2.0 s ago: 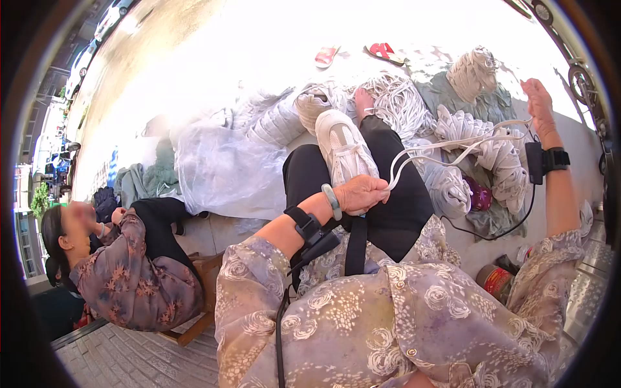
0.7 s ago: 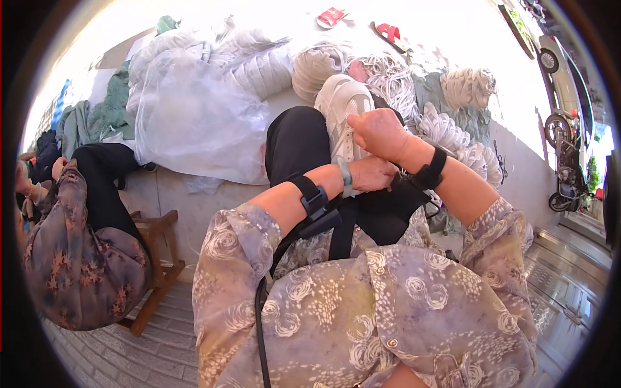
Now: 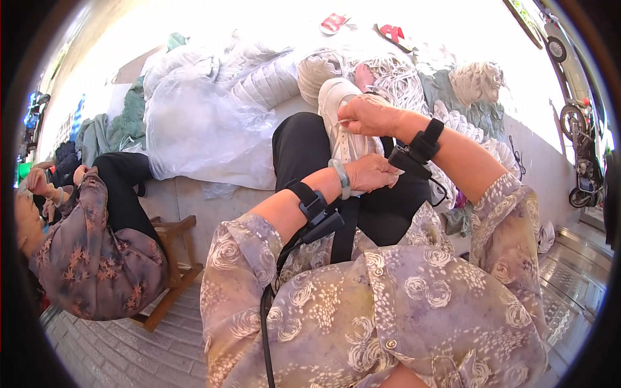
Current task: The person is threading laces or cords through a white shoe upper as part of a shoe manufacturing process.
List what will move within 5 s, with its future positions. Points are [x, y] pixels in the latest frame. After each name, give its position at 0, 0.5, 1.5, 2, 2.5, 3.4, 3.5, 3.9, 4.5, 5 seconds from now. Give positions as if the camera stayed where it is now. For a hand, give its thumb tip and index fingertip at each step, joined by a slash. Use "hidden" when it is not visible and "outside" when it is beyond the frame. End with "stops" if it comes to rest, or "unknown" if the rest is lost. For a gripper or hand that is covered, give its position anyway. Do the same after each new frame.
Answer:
white shoelace: [347, 145] [359, 146] [373, 146] [381, 149] [373, 144] [357, 134] [355, 135] [354, 136] [387, 136] [527, 158]
left hand: [399, 179]/[389, 188] [398, 185]/[391, 185] [422, 188]/[413, 199] [427, 220]/[434, 215] [406, 222]/[421, 215] [324, 154]/[329, 133] [333, 151]/[338, 131] [301, 154]/[294, 159] [206, 154]/[204, 151] unknown
right hand: [349, 127]/[350, 123] [347, 126]/[347, 122] [345, 115]/[347, 105] [379, 147]/[379, 145] [381, 173]/[378, 166] [390, 144]/[386, 131] [386, 147]/[382, 136] [441, 156]/[441, 151] [534, 185]/[534, 182] [596, 165]/[599, 166]

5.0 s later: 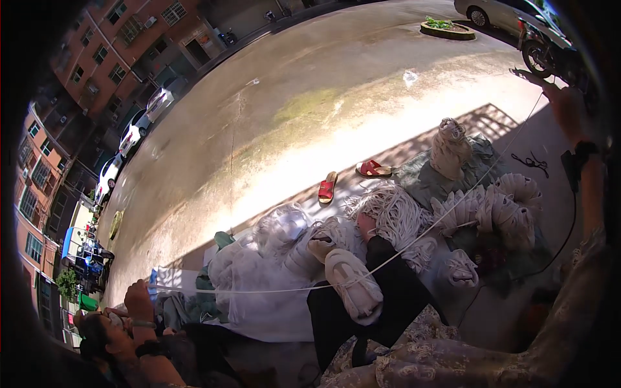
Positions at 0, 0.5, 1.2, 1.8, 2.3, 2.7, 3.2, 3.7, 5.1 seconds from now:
white shoelace: [355, 279] [359, 288] [352, 287] [351, 279] [351, 282] [352, 281] [352, 281] [351, 280] [376, 275]
left hand: [142, 288]/[141, 286] [157, 292]/[156, 301] [353, 301]/[356, 307] [359, 295]/[359, 299] [330, 288]/[332, 291] [335, 284]/[333, 287] [338, 288]/[335, 290] [352, 295]/[337, 291] [346, 299]/[343, 287]
right hand: [544, 95]/[546, 88] [492, 128]/[495, 138] [364, 275]/[364, 276] [362, 276]/[364, 278] [364, 276]/[366, 276] [366, 278]/[368, 276] [370, 280]/[372, 278] [363, 288]/[362, 287] [495, 228]/[496, 227]

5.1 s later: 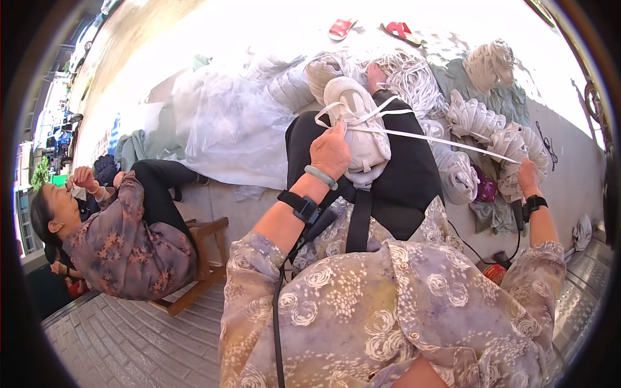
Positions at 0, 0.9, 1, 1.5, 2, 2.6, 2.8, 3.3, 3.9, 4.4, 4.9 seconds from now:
white shoe upper: [358, 126] [344, 130] [346, 129] [344, 130] [344, 130] [346, 114] [347, 111] [346, 106] [350, 110] [351, 104] [350, 131]
white shoelace: [374, 129] [350, 125] [351, 125] [356, 123] [357, 126] [378, 109] [375, 109] [377, 110] [370, 111] [371, 108] [349, 126]
left hand: [334, 143]/[334, 127] [330, 145]/[324, 141] [330, 142]/[324, 142] [330, 135]/[331, 132] [333, 141]/[328, 128] [351, 132]/[350, 128] [355, 133]/[353, 126] [356, 129]/[353, 123] [357, 134]/[355, 128] [364, 126]/[357, 122] [256, 186]/[254, 182]
right hand: [506, 156]/[506, 156] [367, 144]/[368, 134] [367, 142]/[370, 136] [438, 135]/[440, 134] [411, 159]/[412, 141] [365, 139]/[365, 120] [369, 137]/[371, 124] [365, 136]/[365, 125] [371, 131]/[370, 125] [371, 128]/[368, 125] [370, 145]/[373, 131]

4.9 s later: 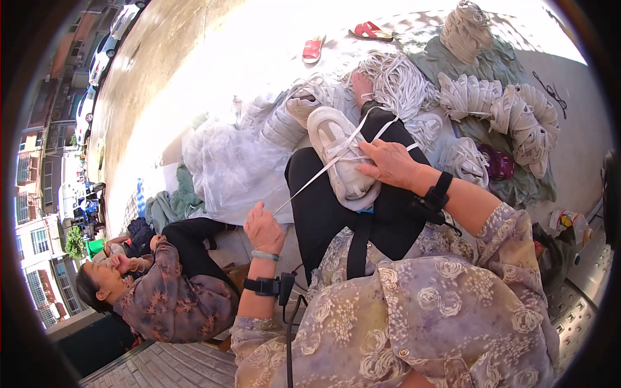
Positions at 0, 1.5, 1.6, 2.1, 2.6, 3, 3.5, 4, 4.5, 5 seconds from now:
white shoelace: [343, 150] [348, 151] [348, 150] [343, 147] [348, 151] [343, 145] [341, 146] [339, 152] [340, 155] [332, 165]
left hand: [273, 223]/[271, 220] [333, 172]/[329, 153] [335, 172]/[334, 152] [329, 159]/[328, 154] [331, 161]/[325, 155] [332, 162]/[329, 148] [329, 163]/[323, 159] [332, 164]/[326, 165] [327, 172]/[321, 178] [300, 208]/[297, 214]
right hand: [364, 167]/[366, 150] [355, 131]/[370, 119] [359, 131]/[373, 116] [350, 122]/[348, 121] [371, 164]/[378, 163] [356, 132]/[355, 128] [356, 132]/[351, 130] [358, 153]/[369, 153] [360, 150]/[368, 150] [348, 148]/[361, 150]

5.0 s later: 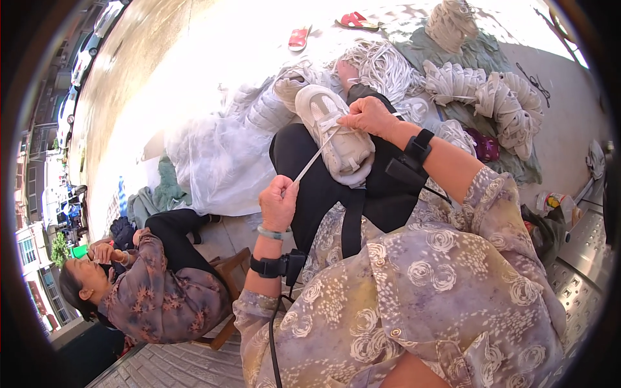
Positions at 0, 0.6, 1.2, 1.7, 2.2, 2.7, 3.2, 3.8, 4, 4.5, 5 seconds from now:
white shoelace: [326, 139] [325, 148] [335, 131] [330, 133] [333, 128] [338, 128] [332, 123] stops
left hand: [294, 183]/[291, 190] [274, 220]/[270, 226] [264, 229]/[261, 225] [224, 249]/[224, 250] [191, 292]/[194, 295] [293, 190]/[297, 201] [295, 121]/[300, 123] [307, 131]/[313, 136] [306, 130]/[313, 137] [309, 134]/[309, 138] [316, 135]/[313, 135]
right hand: [342, 121]/[354, 125] [348, 122]/[353, 118] [384, 124]/[385, 124] [472, 89]/[470, 85] [563, 77]/[563, 71] [390, 145]/[392, 152] [350, 105]/[348, 107] [356, 113]/[360, 114] stops

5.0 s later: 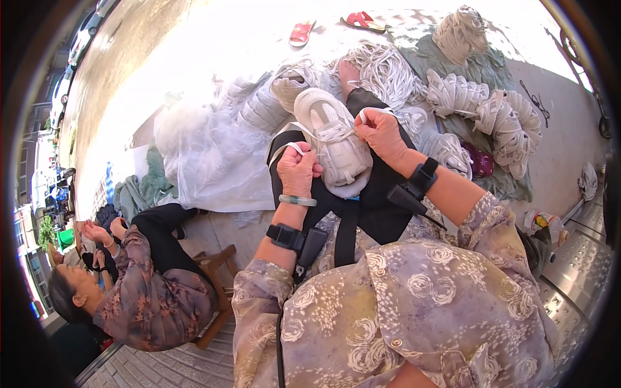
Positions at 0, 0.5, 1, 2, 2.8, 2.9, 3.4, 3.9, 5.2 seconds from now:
white shoe upper: [334, 140] [334, 143] [334, 142] [327, 128] [335, 140] [335, 141] [337, 143] [333, 138] [331, 145]
white shoelace: [334, 135] [330, 138] [335, 138] [362, 124] [349, 141] [354, 142] [355, 144] [363, 120] [351, 145]
left hand: [313, 150]/[310, 148] [311, 148]/[307, 144] [312, 148]/[308, 142] [328, 166]/[319, 149] [322, 164]/[320, 149] [332, 161]/[329, 149] [329, 150]/[327, 138] [328, 146]/[326, 143] [331, 170]/[308, 155]
right hand: [355, 125]/[361, 130] [348, 134]/[354, 131] [360, 145]/[366, 144] [333, 152]/[332, 148] [385, 144]/[388, 144] [404, 144]/[408, 145] [406, 164]/[406, 157] [350, 158]/[349, 145] [425, 150]/[423, 136]

